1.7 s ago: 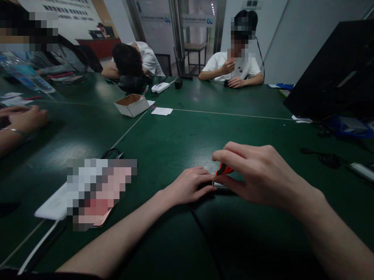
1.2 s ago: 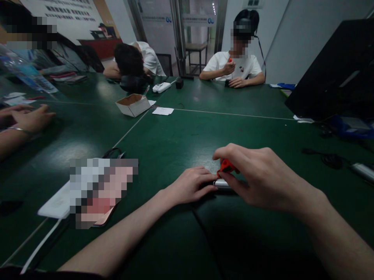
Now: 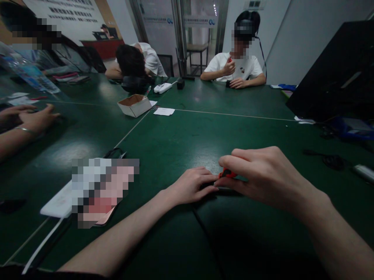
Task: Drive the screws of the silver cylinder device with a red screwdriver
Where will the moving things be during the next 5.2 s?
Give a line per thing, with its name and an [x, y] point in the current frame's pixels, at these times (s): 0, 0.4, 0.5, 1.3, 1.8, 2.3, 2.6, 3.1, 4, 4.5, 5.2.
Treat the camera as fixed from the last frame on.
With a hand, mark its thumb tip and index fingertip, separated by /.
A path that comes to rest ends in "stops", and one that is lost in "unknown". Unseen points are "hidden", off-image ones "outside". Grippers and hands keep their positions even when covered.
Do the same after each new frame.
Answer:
red and black screwdriver: [227, 173] [226, 167] [226, 168] [228, 170] [231, 169] [232, 169] [232, 169] [235, 167] [234, 165] [227, 166] [228, 166]
right hand: [220, 179]/[225, 172] [229, 176]/[215, 162] [230, 176]/[215, 164] [231, 179]/[219, 170] [230, 178]/[225, 169] [222, 174]/[232, 168] [234, 176]/[225, 167] [223, 170]/[236, 167] [223, 168]/[232, 163] [228, 173]/[218, 164] [229, 172]/[219, 163]

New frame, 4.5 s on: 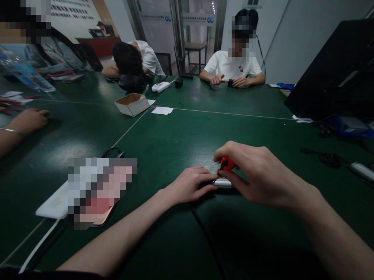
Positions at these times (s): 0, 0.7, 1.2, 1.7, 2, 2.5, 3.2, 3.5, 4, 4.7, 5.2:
right hand: [226, 172]/[216, 163] [227, 171]/[217, 162] [221, 178]/[225, 169] [223, 173]/[219, 168] [219, 178]/[227, 172] [221, 174]/[223, 167] [223, 173]/[223, 166] [220, 177]/[222, 165] [226, 175]/[219, 166] [222, 174]/[221, 166] [227, 175]/[219, 167]

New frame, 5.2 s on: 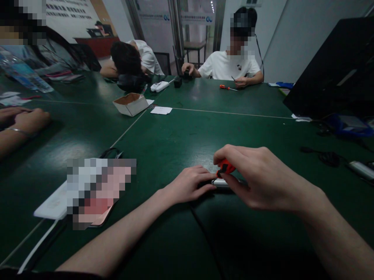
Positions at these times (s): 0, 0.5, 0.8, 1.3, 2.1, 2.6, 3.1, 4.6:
red and black screwdriver: [224, 168] [224, 166] [223, 167] [223, 167] [222, 169] [222, 164] [224, 164] [222, 150]
left hand: [215, 187]/[217, 184] [215, 187]/[216, 185] [215, 188]/[216, 185] [215, 187]/[217, 184] [215, 187]/[216, 183] [215, 188]/[217, 185] [215, 187]/[217, 183] [216, 195]/[217, 178]
right hand: [225, 175]/[217, 167] [221, 175]/[218, 165] [223, 174]/[216, 165] [223, 177]/[212, 165] [215, 171]/[218, 167] [227, 173]/[216, 162] [218, 164]/[221, 158] [230, 131]/[222, 136]

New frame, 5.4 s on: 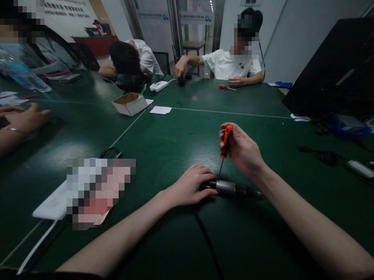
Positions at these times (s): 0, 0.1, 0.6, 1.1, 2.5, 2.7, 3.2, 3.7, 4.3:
right hand: [233, 125]/[223, 128] [234, 124]/[223, 132] [229, 128]/[227, 128] [233, 128]/[225, 130] [222, 135]/[219, 125] [222, 135]/[221, 126] [223, 134]/[224, 127] [221, 137]/[231, 126] [218, 139]/[223, 126]

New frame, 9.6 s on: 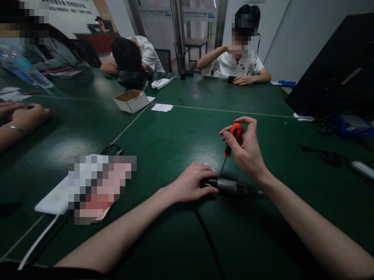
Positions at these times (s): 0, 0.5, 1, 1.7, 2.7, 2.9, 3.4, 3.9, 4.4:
right hand: [225, 133]/[234, 124] [224, 133]/[227, 122] [224, 135]/[225, 123] [224, 135]/[230, 124] [227, 132]/[223, 121] [225, 134]/[227, 122] [228, 132]/[223, 121] [227, 132]/[234, 123] [225, 133]/[235, 123]

